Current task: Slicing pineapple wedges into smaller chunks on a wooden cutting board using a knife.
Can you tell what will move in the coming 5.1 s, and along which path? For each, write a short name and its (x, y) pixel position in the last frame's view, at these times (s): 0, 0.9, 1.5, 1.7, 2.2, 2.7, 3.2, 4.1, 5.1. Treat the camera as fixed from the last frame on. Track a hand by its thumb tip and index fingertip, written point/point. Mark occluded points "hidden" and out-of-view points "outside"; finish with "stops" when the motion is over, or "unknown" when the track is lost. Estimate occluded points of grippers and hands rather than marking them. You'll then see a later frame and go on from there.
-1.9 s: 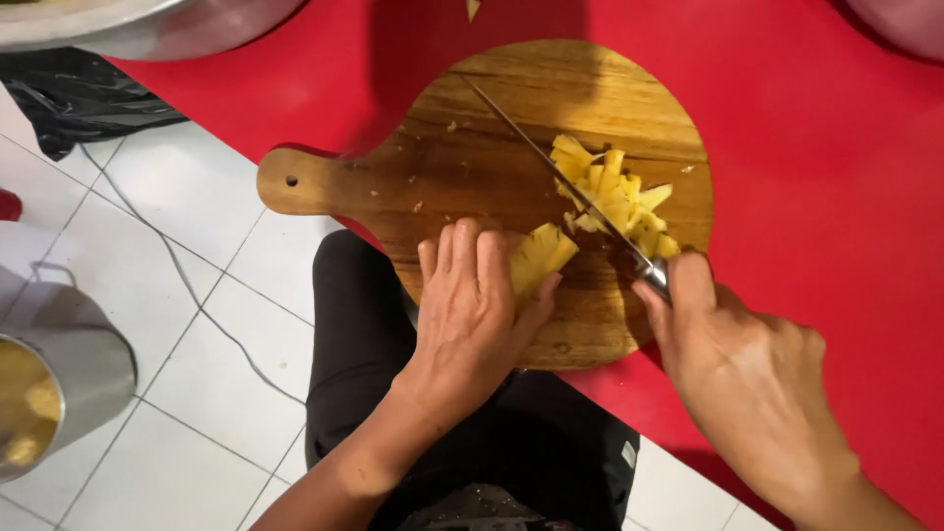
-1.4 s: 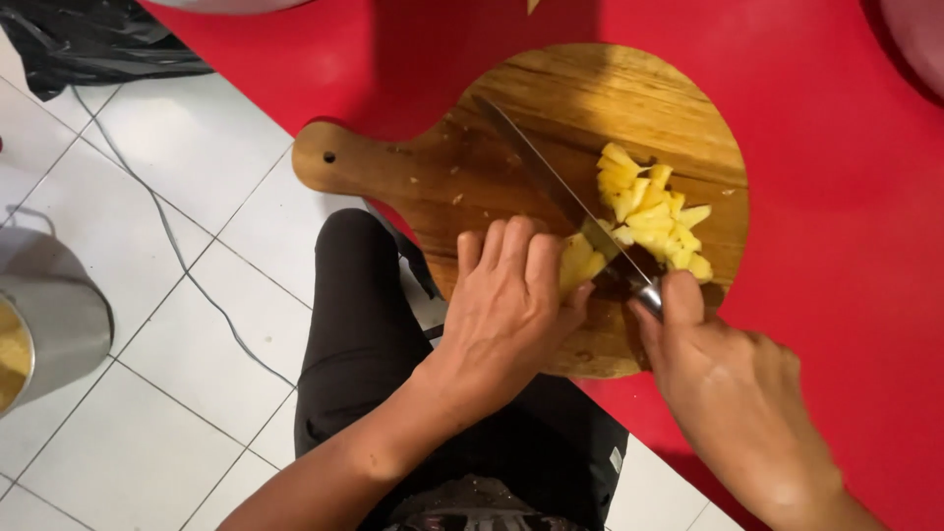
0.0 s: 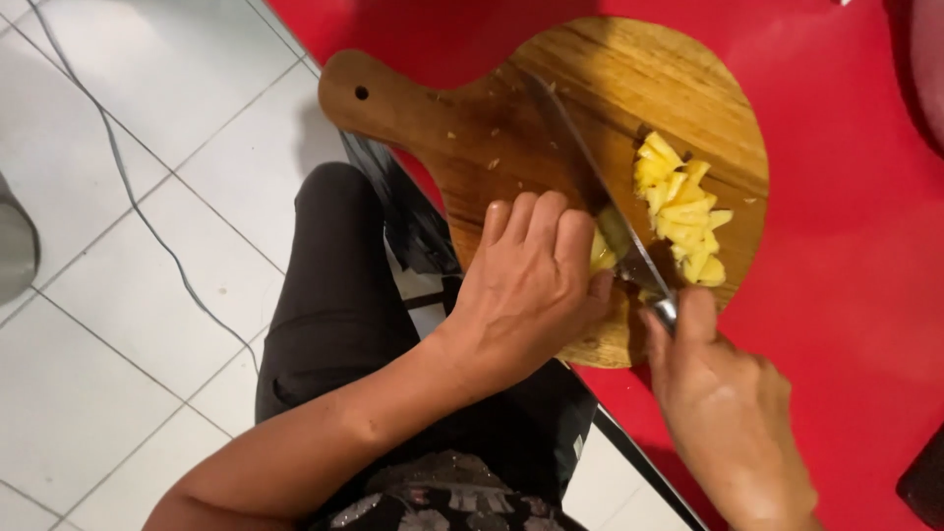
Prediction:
kitchen knife: (619, 224) (641, 238) (637, 224) (631, 231) (626, 223) (598, 219) (655, 225) (647, 225) (637, 238)
pineapple wedge: (597, 251) (610, 250) (608, 253) (605, 251) (602, 259) (601, 263) (620, 261) (611, 259) (604, 256)
left hand: (588, 264)/(570, 253) (615, 261)/(578, 243) (608, 262)/(579, 241) (602, 257)/(576, 242) (609, 265)/(574, 246) (599, 265)/(575, 256) (632, 277)/(592, 249) (589, 258)/(571, 264) (579, 258)/(570, 261)
right hand: (645, 329)/(692, 328) (668, 346)/(717, 346) (673, 334)/(724, 330) (666, 345)/(718, 347) (666, 320)/(711, 323) (644, 307)/(686, 312) (681, 336)/(735, 337) (676, 338)/(731, 344) (669, 352)/(709, 323)

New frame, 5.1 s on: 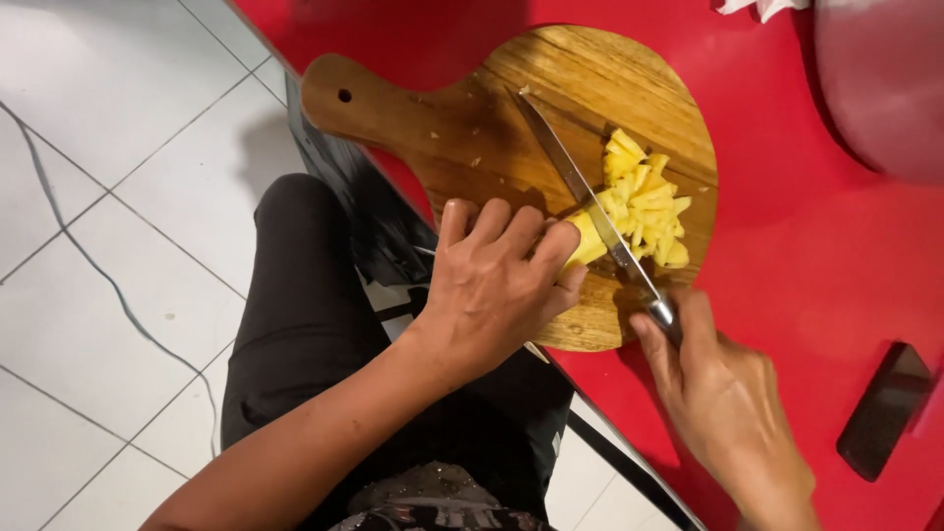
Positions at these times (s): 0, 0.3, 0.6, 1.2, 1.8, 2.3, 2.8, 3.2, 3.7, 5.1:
kitchen knife: (606, 227) (615, 249) (608, 235) (630, 270) (591, 229) (607, 263) (598, 225) (606, 261) (601, 221) (601, 262)
pineapple wedge: (584, 239) (580, 239) (580, 240) (578, 233) (577, 238) (576, 236) (569, 249) (570, 234) (575, 241) (559, 243)
left hand: (560, 244)/(554, 245) (549, 244)/(548, 247) (552, 246)/(550, 243) (545, 240)/(545, 244) (549, 243)/(548, 246) (551, 238)/(545, 246) (570, 254)/(539, 249) (545, 236)/(549, 251) (577, 257)/(547, 242) (530, 243)/(525, 273)
right hand: (643, 330)/(675, 302) (648, 354)/(680, 308) (651, 324)/(686, 309) (679, 373)/(702, 350) (626, 329)/(665, 331) (641, 370)/(679, 371) (631, 323)/(672, 332) (636, 362)/(676, 365) (628, 314)/(672, 314) (633, 362)/(675, 367)

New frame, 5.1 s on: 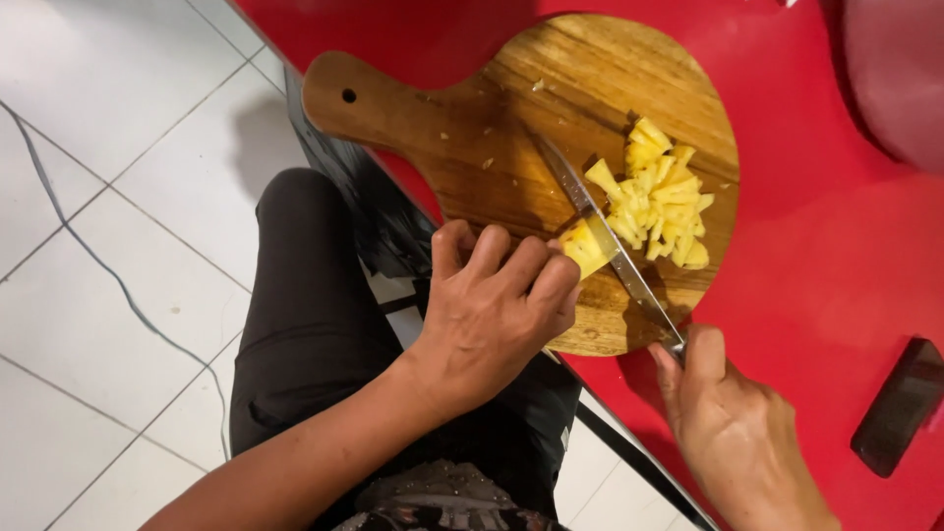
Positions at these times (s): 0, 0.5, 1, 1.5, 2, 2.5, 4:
kitchen knife: (619, 260) (605, 212) (598, 241) (606, 239) (607, 221) (610, 271) (611, 271)
pineapple wedge: (584, 248) (578, 258) (578, 253) (594, 274) (590, 274) (586, 262) (578, 262)
left hand: (553, 247)/(549, 280) (550, 254)/(548, 284) (546, 257)/(553, 280) (560, 269)/(563, 286) (566, 273)/(560, 287) (564, 251)/(554, 289) (567, 265)/(548, 286)
right hand: (652, 362)/(696, 368) (639, 316)/(683, 323) (632, 347)/(678, 354) (632, 344)/(671, 344) (636, 332)/(680, 339) (639, 381)/(681, 376) (650, 377)/(691, 378)

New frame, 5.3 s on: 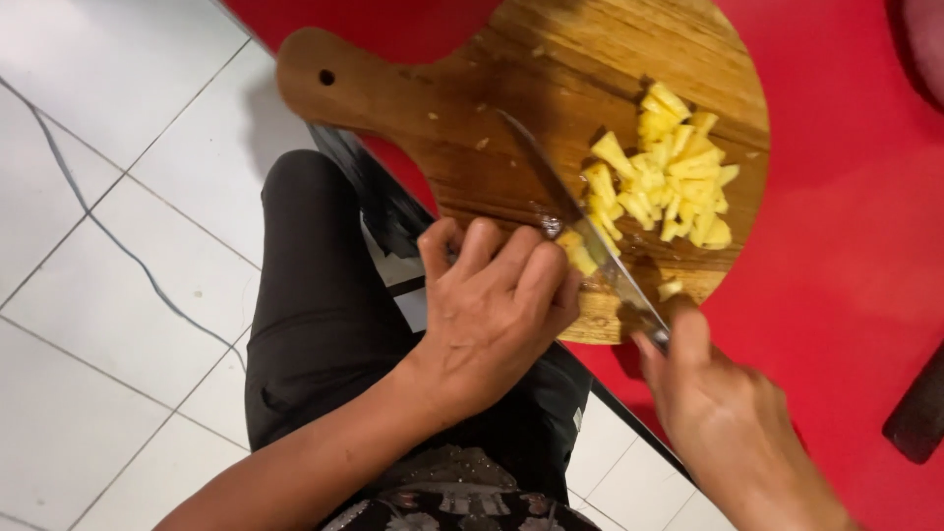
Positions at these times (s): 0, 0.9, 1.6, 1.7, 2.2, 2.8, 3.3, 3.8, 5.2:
kitchen knife: (597, 248) (593, 257) (595, 264) (594, 265) (581, 237) (569, 217) (570, 247) (560, 193) (609, 234)
pineapple wedge: (577, 252) (570, 254) (565, 265) (566, 261) (558, 252) (563, 262) (552, 248) (573, 276) (594, 245)
left hand: (553, 249)/(536, 287) (560, 251)/(534, 289) (557, 265)/(527, 284) (556, 260)/(523, 290) (543, 246)/(532, 276) (554, 259)/(529, 296) (543, 246)/(530, 289) (548, 260)/(541, 306) (586, 274)/(590, 266)
right hand: (634, 359)/(679, 337) (637, 359)/(684, 355) (646, 361)/(689, 366) (640, 368)/(685, 367) (621, 347)/(668, 347) (612, 322)/(660, 326) (618, 350)/(665, 356) (601, 301)/(638, 297) (657, 337)/(694, 322)

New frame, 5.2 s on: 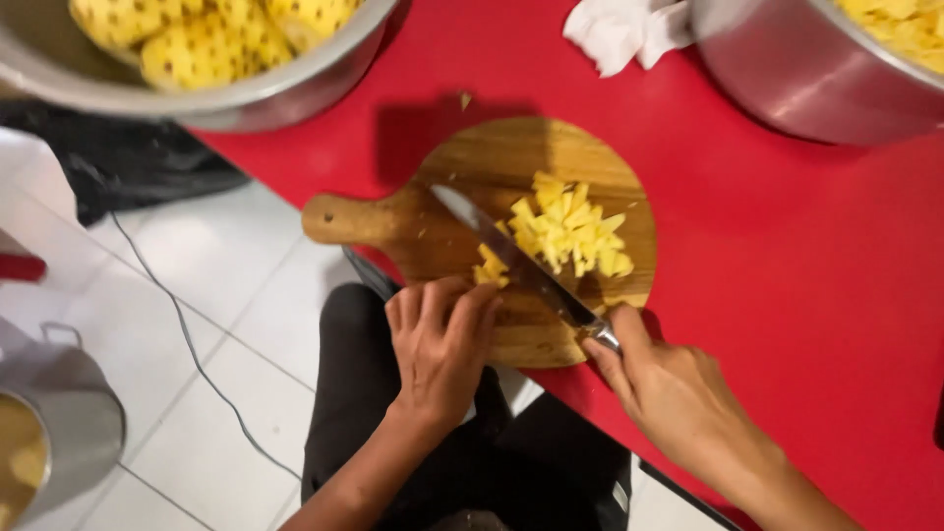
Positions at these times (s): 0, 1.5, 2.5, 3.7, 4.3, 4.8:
kitchen knife: (537, 277) (567, 345) outside outside outside (791, 115)
round wooden cutting board: (522, 242) (504, 262) outside outside (570, 304) (555, 283)
left hand: (490, 292)/(489, 285) (479, 344)/(471, 291) outside outside (532, 350)/(533, 311) (466, 322)/(463, 324)
right hand: (596, 350)/(625, 334) (674, 377)/(682, 335) outside outside outside unknown

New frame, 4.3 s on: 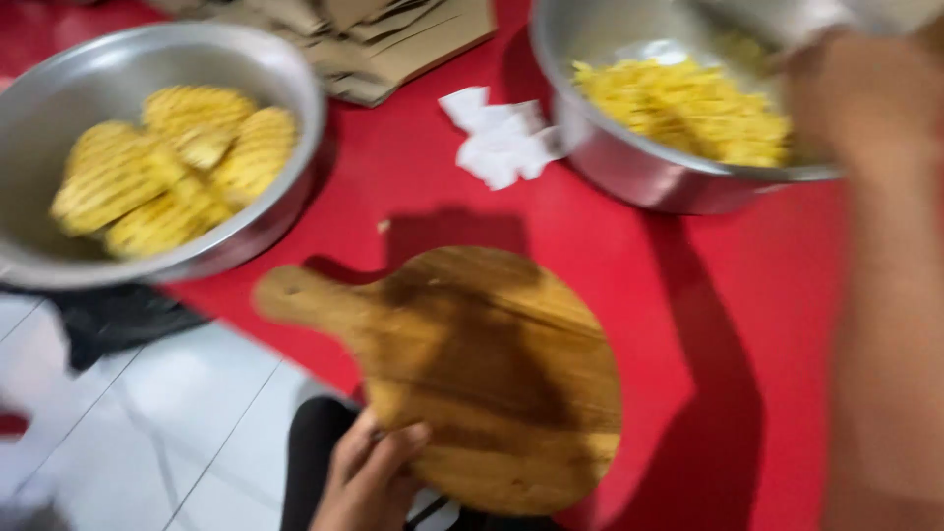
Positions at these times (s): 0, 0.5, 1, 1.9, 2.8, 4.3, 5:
kitchen knife: (752, 47) (626, 193) (509, 329) (512, 322) (517, 305) (501, 380) (487, 354)
round wooden cutting board: (484, 378) (474, 360) (468, 355) (468, 355) (463, 351) (447, 349) (447, 349)
long pineapple wedge: (187, 186) (187, 186) (187, 186) (170, 162) (438, 339) (449, 345) (442, 344)
left hand: (428, 425)/(433, 389) (377, 408)/(381, 411) (195, 187)/(148, 200) (206, 150)/(184, 128) (378, 267)/(373, 263) (450, 336)/(434, 358) (440, 333)/(444, 340)

